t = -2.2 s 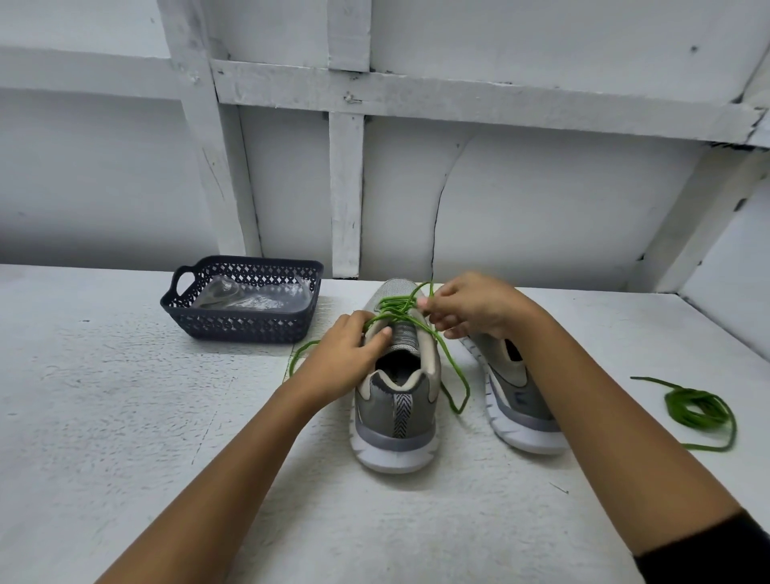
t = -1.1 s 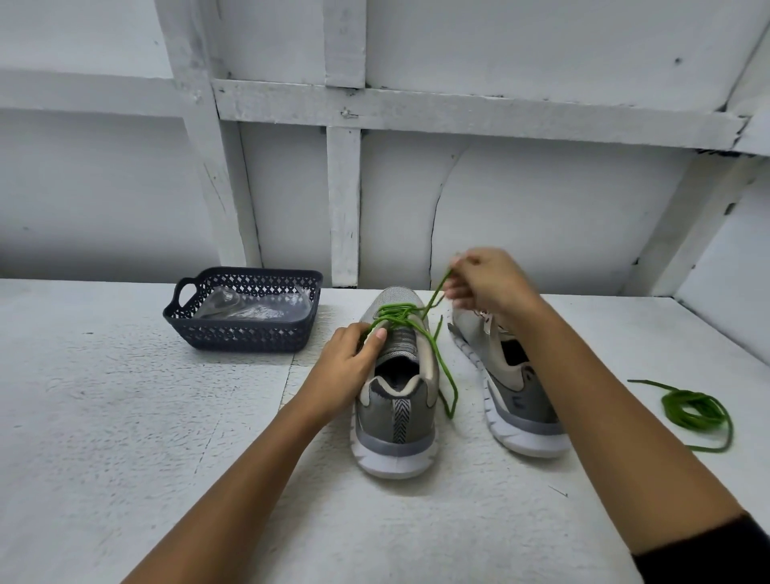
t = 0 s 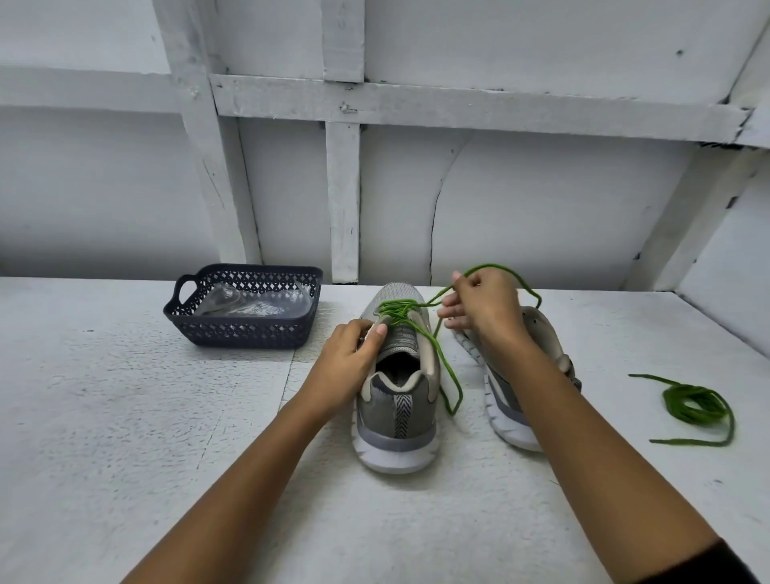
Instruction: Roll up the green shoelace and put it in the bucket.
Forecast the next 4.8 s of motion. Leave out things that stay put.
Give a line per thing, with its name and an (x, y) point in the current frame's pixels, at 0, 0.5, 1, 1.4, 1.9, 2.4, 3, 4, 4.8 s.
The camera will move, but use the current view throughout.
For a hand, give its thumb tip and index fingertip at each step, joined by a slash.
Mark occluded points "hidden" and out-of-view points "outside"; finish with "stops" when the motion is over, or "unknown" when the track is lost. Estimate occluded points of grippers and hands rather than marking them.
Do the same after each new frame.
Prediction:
left hand: (381, 324)/(381, 324) (384, 312)/(388, 319) (395, 275)/(391, 282) (386, 316)/(387, 320) (366, 275)/(362, 273) (290, 231)/(292, 248) (375, 294)/(372, 308) (377, 292)/(368, 305) (393, 335)/(388, 321)
right hand: (453, 271)/(449, 292) (418, 311)/(413, 331) (419, 311)/(419, 335) (420, 311)/(417, 334) (421, 313)/(428, 344) (422, 313)/(424, 343) (422, 314)/(424, 343) (415, 295)/(419, 297) (415, 310)/(416, 320)

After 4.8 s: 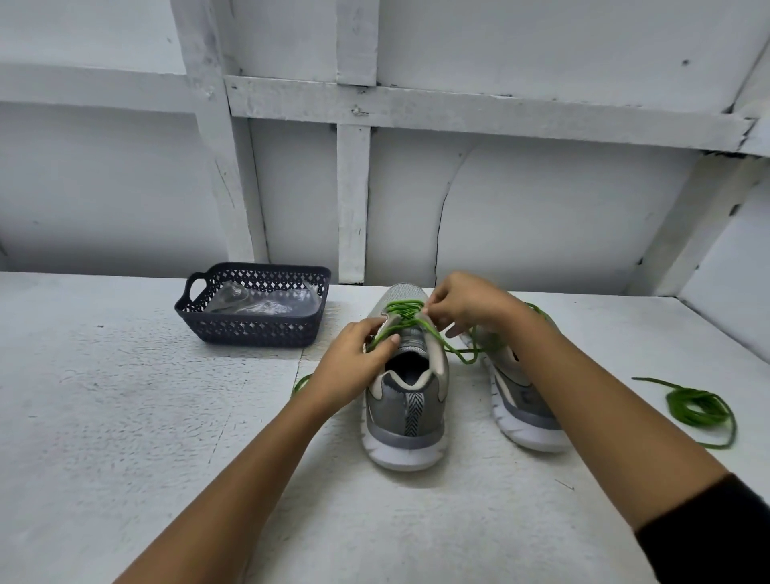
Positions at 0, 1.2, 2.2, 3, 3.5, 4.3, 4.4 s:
left hand: (403, 334)/(397, 320) (394, 331)/(403, 319) (398, 332)/(393, 318) (395, 331)/(395, 318) (397, 333)/(387, 319) (386, 317)/(403, 329) (386, 312)/(400, 330)
right hand: (424, 310)/(425, 320) (413, 305)/(424, 317) (423, 302)/(431, 316) (472, 237)/(466, 247) (454, 252)/(450, 266) (434, 281)/(460, 305) (424, 295)/(440, 318)

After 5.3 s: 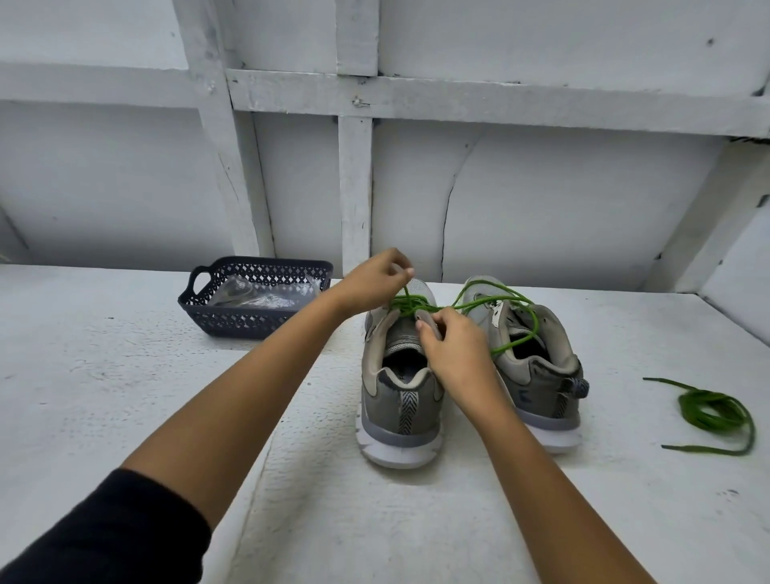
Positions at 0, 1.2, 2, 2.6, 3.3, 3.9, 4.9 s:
left hand: (411, 268)/(408, 270) (381, 295)/(376, 310) (364, 272)/(365, 279) (382, 297)/(384, 302) (372, 289)/(372, 293) (355, 300)/(370, 266) (396, 323)/(395, 299)
right hand: (420, 316)/(427, 323) (430, 314)/(422, 323) (433, 313)/(425, 319) (433, 313)/(425, 316) (433, 313)/(423, 314) (440, 291)/(435, 283) (417, 297)/(417, 307)

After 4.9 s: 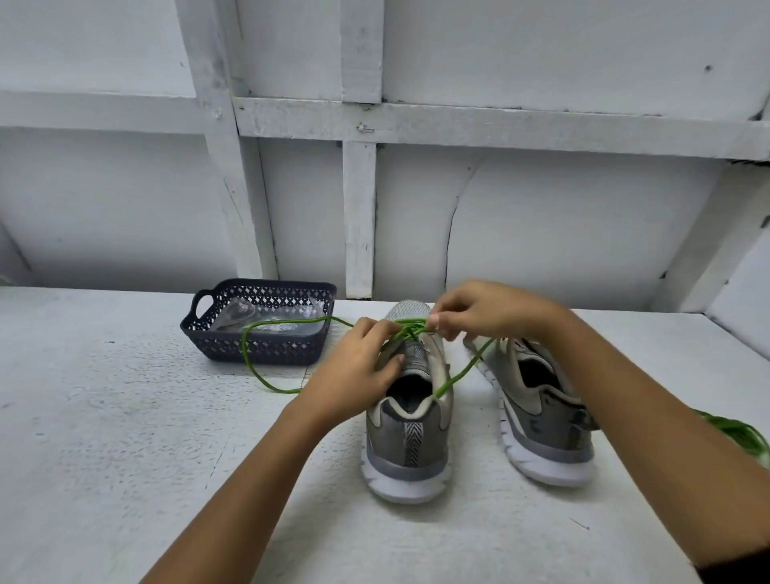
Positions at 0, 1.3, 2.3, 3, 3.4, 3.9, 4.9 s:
left hand: (402, 350)/(401, 324) (404, 357)/(392, 361) (411, 358)/(407, 354) (409, 354)/(405, 354) (408, 354)/(406, 358) (408, 351)/(405, 355) (404, 351)/(401, 352)
right hand: (423, 323)/(424, 334) (428, 328)/(425, 336) (417, 310)/(432, 330) (440, 280)/(444, 298) (432, 294)/(435, 314) (436, 309)/(438, 325) (431, 319)/(439, 331)

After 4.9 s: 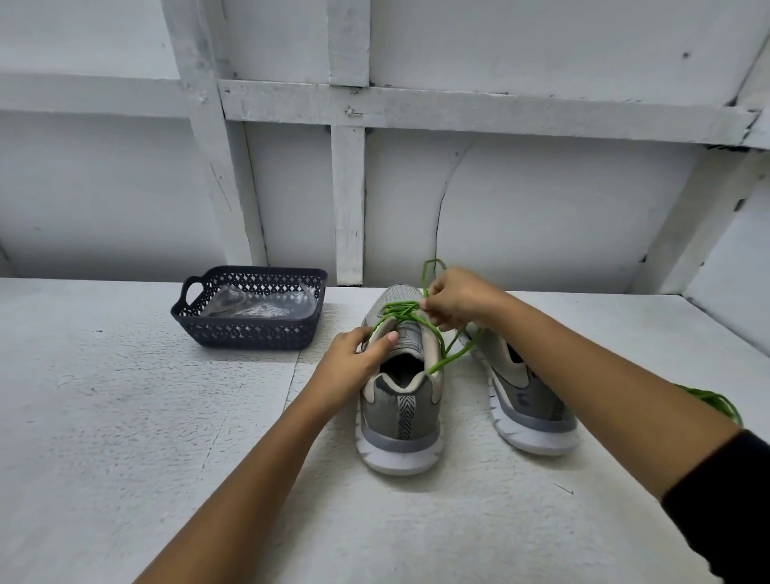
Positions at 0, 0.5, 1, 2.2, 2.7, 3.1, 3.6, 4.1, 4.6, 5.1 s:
left hand: (395, 331)/(392, 333) (396, 333)/(394, 333) (378, 309)/(396, 323) (387, 281)/(380, 283) (386, 304)/(388, 316) (388, 299)/(380, 320) (382, 283)/(380, 305) (367, 258)/(372, 287) (336, 233)/(344, 251) (342, 258)/(350, 268)
right hand: (421, 301)/(429, 311) (423, 309)/(427, 320) (415, 288)/(425, 323) (451, 295)/(450, 320) (413, 331)/(418, 317) (423, 338)/(432, 355) (429, 339)/(440, 359) (428, 339)/(436, 357) stops

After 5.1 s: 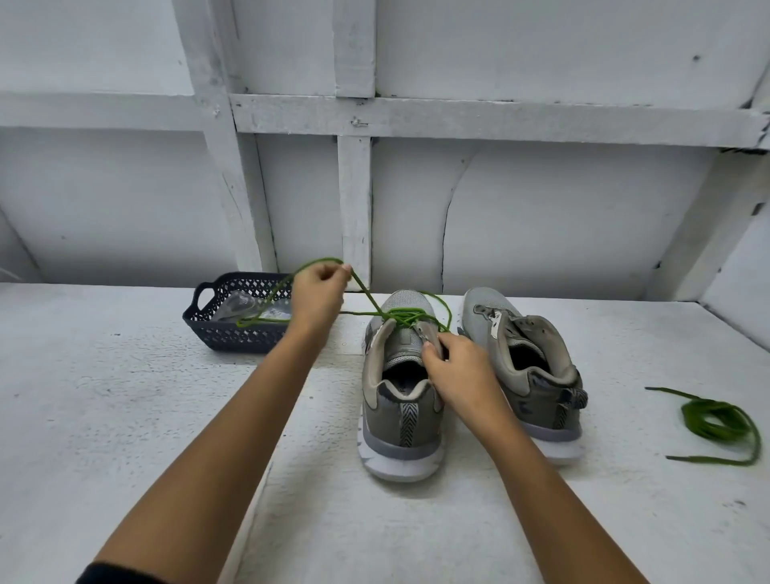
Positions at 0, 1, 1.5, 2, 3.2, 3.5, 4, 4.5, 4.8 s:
left hand: (346, 265)/(354, 274) (366, 301)/(363, 306) (392, 343)/(391, 319) (393, 341)/(392, 320) stops
right hand: (429, 339)/(434, 361) (431, 297)/(437, 305) (418, 326)/(423, 335) (423, 316)/(425, 325) (428, 310)/(428, 315) (413, 307)/(426, 322) (412, 302)/(428, 321) (423, 281)/(434, 305) (436, 279)/(434, 288)

